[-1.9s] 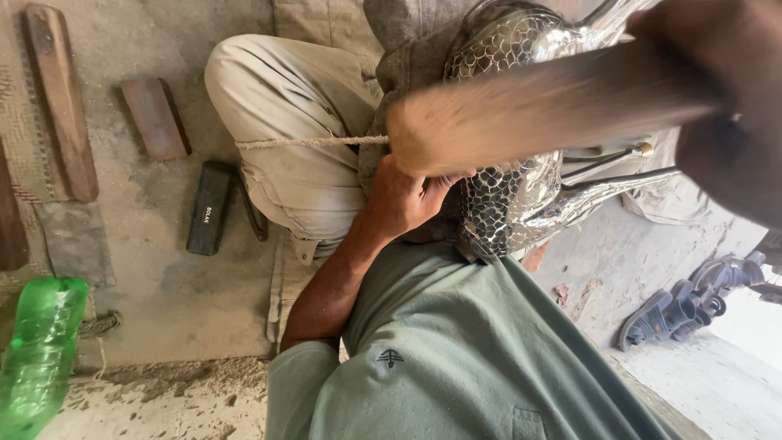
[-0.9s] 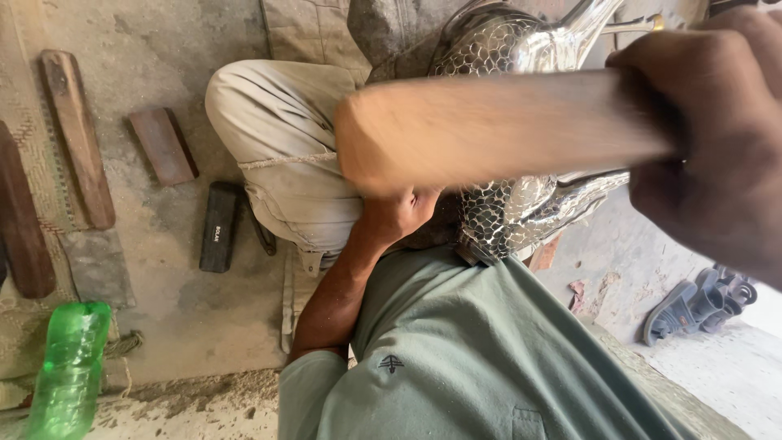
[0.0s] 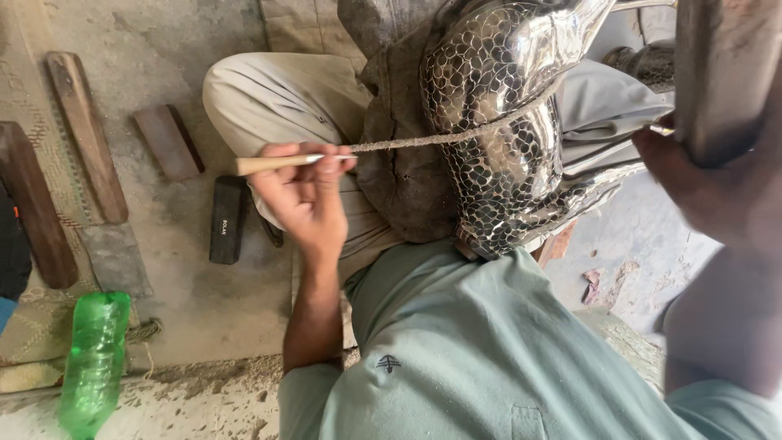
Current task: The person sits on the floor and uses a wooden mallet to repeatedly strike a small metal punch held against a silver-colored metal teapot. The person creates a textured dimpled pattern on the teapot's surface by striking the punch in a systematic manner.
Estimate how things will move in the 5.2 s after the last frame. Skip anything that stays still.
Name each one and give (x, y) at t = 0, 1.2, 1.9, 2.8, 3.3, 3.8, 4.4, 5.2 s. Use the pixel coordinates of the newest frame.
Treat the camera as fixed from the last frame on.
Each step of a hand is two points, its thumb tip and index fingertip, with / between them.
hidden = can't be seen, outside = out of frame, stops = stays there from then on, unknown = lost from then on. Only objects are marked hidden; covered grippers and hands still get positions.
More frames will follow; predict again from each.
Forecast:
wooden mallet stick: (723, 67) (693, 115) (699, 107) (712, 42) (618, 8) (575, 54) (566, 69) (583, 91)
small metal punch: (291, 161) (350, 170) (382, 119) (431, 122) (459, 123) (467, 130) hidden hidden
silver patterned metal animal figure: (499, 128) (506, 131) (504, 125) (525, 108) stops
left hand: (328, 158)/(293, 146) (391, 176)/(352, 156) (406, 146)/(387, 117) (468, 142)/(450, 126) (488, 137)/(473, 129) (491, 138)/(477, 132) (474, 146)/(460, 134) (479, 152)/(463, 135)
right hand: (637, 147)/(675, 98) (632, 165)/(632, 136) (645, 159)/(642, 129) (642, 144)/(687, 97) (694, 30)/outside (680, 40)/outside (679, 48)/outside (709, 33)/outside

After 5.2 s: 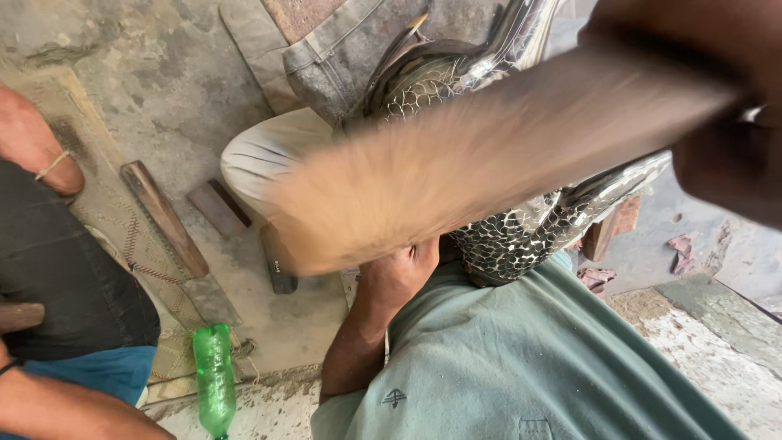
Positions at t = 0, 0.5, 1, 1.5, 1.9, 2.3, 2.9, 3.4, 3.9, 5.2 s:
wooden mallet stick: (519, 153) (458, 34) outside outside (572, 87) outside (605, 56) outside (616, 52) (550, 176)
small metal punch: hidden (421, 196) (429, 196) (431, 194) (437, 191) (438, 185) (442, 179) (442, 183) (445, 179) hidden
left hand: (446, 208)/(429, 194) (454, 197)/(442, 187) (458, 197)/(446, 192) (457, 198)/(438, 188) (460, 197)/(444, 182) (462, 193)/(444, 178) (463, 190)/(447, 176) (462, 194)/(446, 174) (463, 194)/(450, 174) (451, 193)/(439, 185)
right hand: (642, 75)/(586, 28) (665, 56)/(598, 11) (692, 33)/outside (693, 44)/(616, 3) (711, 42)/outside (736, 42)/outside (758, 50)/outside (765, 64)/(704, 6) (780, 49)/outside (715, 158)/(679, 89)

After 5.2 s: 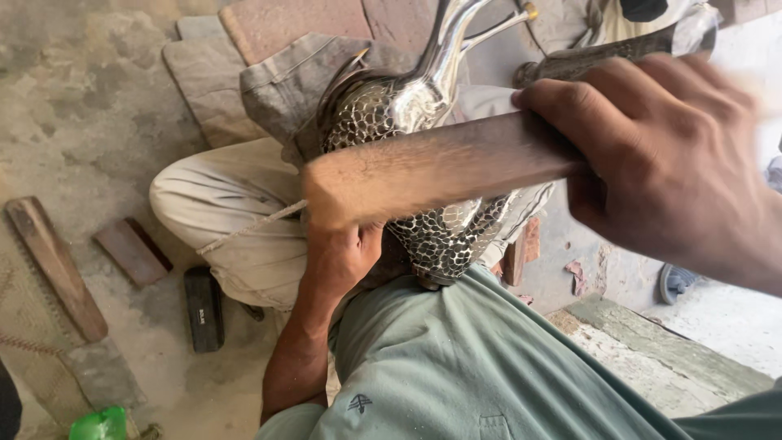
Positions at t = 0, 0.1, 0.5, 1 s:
wooden mallet stick: (470, 161) (458, 153) (449, 190) (486, 161)
left hand: (392, 206)/(382, 198) (392, 205)/(376, 201) (376, 207)/(374, 197) (389, 201)/(383, 185)
right hand: (565, 141)/(537, 92) (561, 132)/(543, 94) (547, 155)/(537, 118) (569, 151)/(545, 103)

